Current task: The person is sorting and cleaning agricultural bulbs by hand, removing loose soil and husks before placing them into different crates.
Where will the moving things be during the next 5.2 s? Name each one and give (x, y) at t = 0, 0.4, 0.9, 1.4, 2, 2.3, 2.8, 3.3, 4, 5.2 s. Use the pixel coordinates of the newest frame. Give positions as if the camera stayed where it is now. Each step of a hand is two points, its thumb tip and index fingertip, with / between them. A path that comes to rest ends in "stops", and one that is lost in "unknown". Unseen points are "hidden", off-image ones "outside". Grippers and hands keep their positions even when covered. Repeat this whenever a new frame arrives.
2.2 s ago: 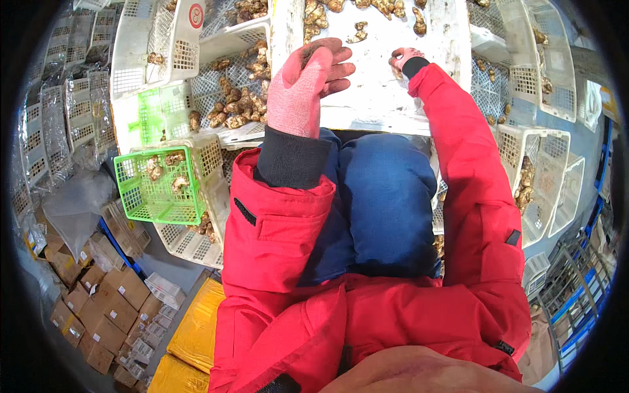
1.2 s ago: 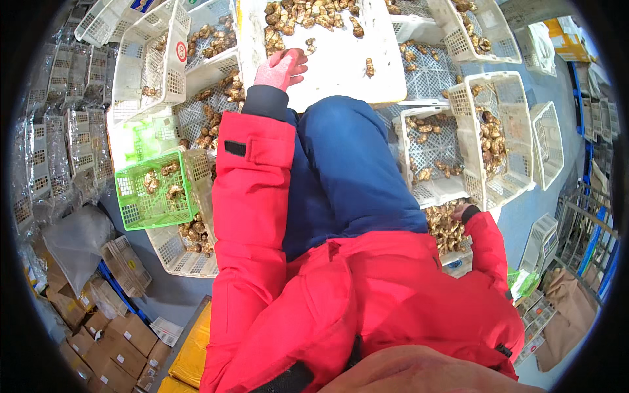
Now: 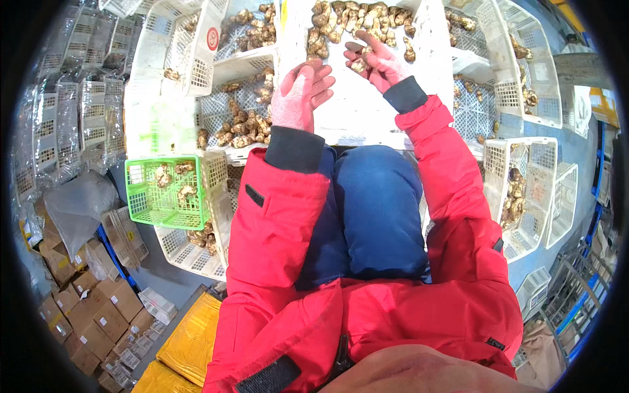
small pale brown mushroom: (361, 64) (366, 75) (343, 69) (342, 72) (366, 69) (372, 69) (360, 64) (339, 78) (348, 73) (259, 271)
left hand: (305, 68)/(313, 64) (345, 74)/(356, 82) (334, 79)/(324, 61) (340, 79)/(326, 65) (322, 65)/(325, 62) (329, 66)/(334, 63) (368, 77)/(358, 51) (359, 78)/(351, 58) (297, 57)/(320, 34) (235, 273)/(242, 259)
right hand: (372, 52)/(357, 35) (377, 71)/(361, 37) (369, 75)/(367, 51) (364, 80)/(362, 49) (377, 76)/(362, 49) (379, 75)/(368, 49) (381, 62)/(373, 48) (379, 54)/(374, 44) (370, 65)/(361, 55) (456, 84)/(447, 79)

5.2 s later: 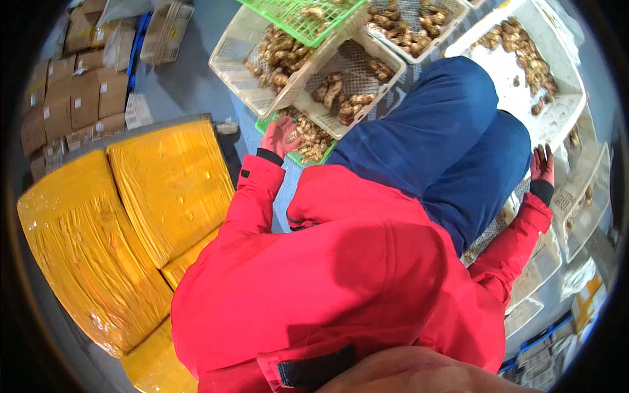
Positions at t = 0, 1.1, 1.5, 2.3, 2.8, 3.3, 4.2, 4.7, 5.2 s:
large brown mushroom with wide cap: hidden hidden (499, 41) (524, 52) (524, 60) (525, 67) (560, 64) (532, 44) (541, 53)
left hand: (271, 118)/(284, 113) (523, 50)/(522, 60) (527, 73)/(527, 77) (518, 59)/(511, 47) (525, 62)/(522, 68) (532, 67)/(529, 78) (546, 60)/(548, 77) (525, 41)/(535, 72) (528, 41)/(532, 70)
right hand: (548, 148)/(544, 140) (530, 92)/(531, 88) (500, 49)/(504, 39) (542, 53)/(530, 53) (561, 80)/(551, 67) (546, 58)/(539, 44) (565, 71)/(551, 60) (543, 54)/(538, 47) (543, 61)/(539, 48)

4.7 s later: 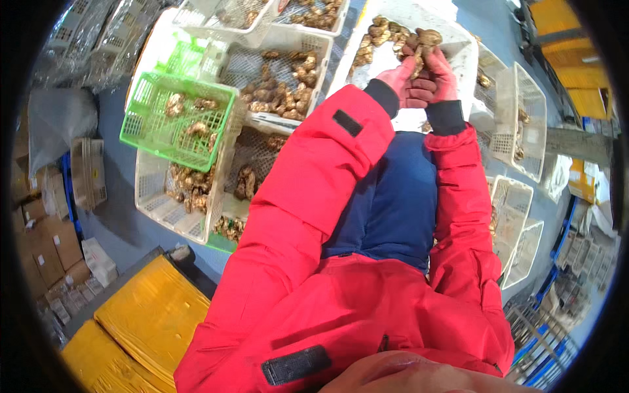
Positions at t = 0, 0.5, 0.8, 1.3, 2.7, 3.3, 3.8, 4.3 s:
large brown mushroom with wide cap: (422, 51) (433, 57) (428, 56) (425, 54) (472, 179) (421, 353) hidden hidden
left hand: (414, 54)/(433, 77) (416, 54)/(429, 81) (413, 54)/(425, 78) (413, 54)/(424, 79) (384, 41)/(395, 53) (399, 47)/(414, 58) (398, 44)/(408, 52) (356, 30)/(370, 29)
right hand: (436, 56)/(428, 49) (438, 64)/(430, 51) (438, 63)/(427, 49) (441, 67)/(429, 51) (465, 188)/(469, 174) (419, 349)/(420, 350) (368, 341)/(369, 341) (468, 249)/(463, 238)

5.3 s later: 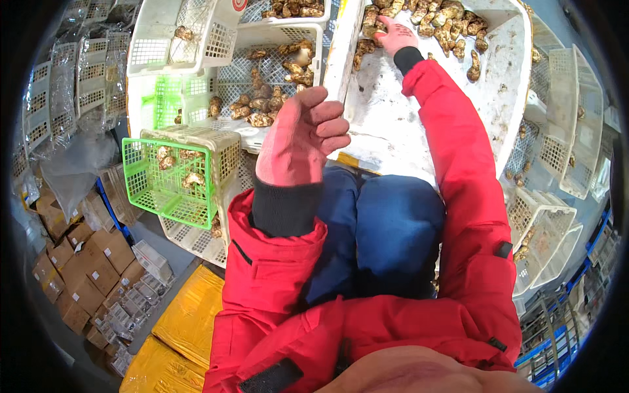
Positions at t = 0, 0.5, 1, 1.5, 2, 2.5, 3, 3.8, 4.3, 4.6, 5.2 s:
medium tan mushroom with thick stem: (379, 27) (407, 93) (428, 106) (400, 94) (388, 81) (460, 120) (397, 81) (404, 103) (440, 105) (444, 112) (482, 228)
left hand: (284, 103)/(322, 93) (387, 85)/(383, 65) (369, 76)/(372, 63) (381, 74)/(392, 66) (374, 71)/(391, 59) (393, 79)/(392, 66) (370, 76)/(376, 65) (387, 88)/(379, 74) (375, 74)/(381, 71) unknown
right hand: (373, 33)/(375, 18) (431, 103)/(410, 77) (440, 115)/(417, 82) (415, 117)/(422, 68) (397, 109)/(410, 61) (451, 138)/(470, 101) (443, 130)/(450, 97) (411, 127)/(423, 86) (456, 122)/(442, 87) (455, 127)/(442, 93) (487, 226)/(493, 214)

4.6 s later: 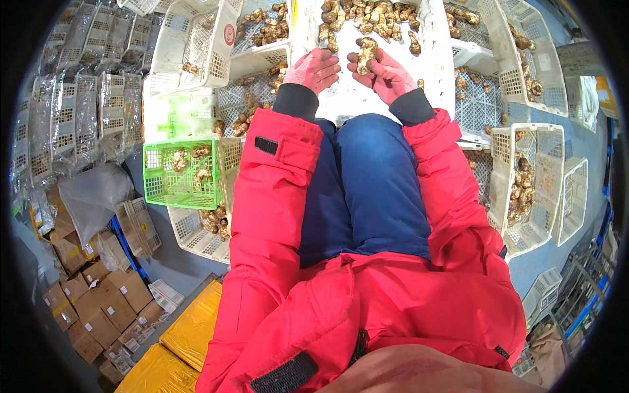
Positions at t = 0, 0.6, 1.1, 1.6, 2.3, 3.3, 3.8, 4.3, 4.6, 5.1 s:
medium tan mushroom with thick stem: (366, 56) (475, 179) hidden hidden hidden hidden hidden hidden hidden hidden
long-stemmed brown mushroom: hidden hidden hidden (334, 42) (335, 40) (341, 53) (325, 55) (213, 135) (189, 249) hidden
right hand: (375, 60)/(362, 47) (478, 174)/(481, 163) (354, 54)/(351, 43) (339, 46)/(333, 43) (339, 47)/(336, 43) (363, 26)/(342, 28) (369, 25)/(358, 19) (390, 37)/(383, 36) (384, 39)/(379, 40) (369, 41)/(368, 38)

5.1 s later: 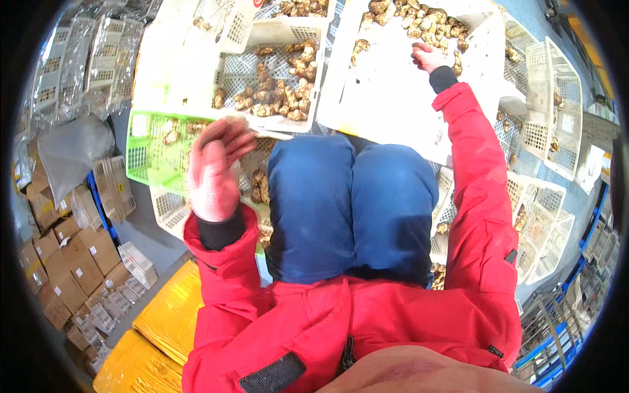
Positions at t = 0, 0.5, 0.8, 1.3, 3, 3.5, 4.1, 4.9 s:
long thick tan mushroom: hidden (377, 10) (376, 9) (402, 35) hidden hidden hidden hidden
large curved brown mushroom: hidden hidden hidden hidden hidden (408, 24) (419, 46) (391, 70)
left hand: (211, 149)/(219, 124) (382, 117)/(385, 84) (380, 107)/(385, 81) (373, 81)/(373, 61) (254, 101)/(271, 107) (296, 99)/(304, 100) (382, 64)/(376, 52) (398, 81)/(394, 74)
right hand: (410, 48)/(408, 44) (378, 24)/(379, 19) (379, 20)/(378, 15) (424, 37)/(418, 22) (434, 53)/(429, 50) (408, 33)/(405, 29) (447, 42)/(429, 30) (423, 63)/(409, 39)

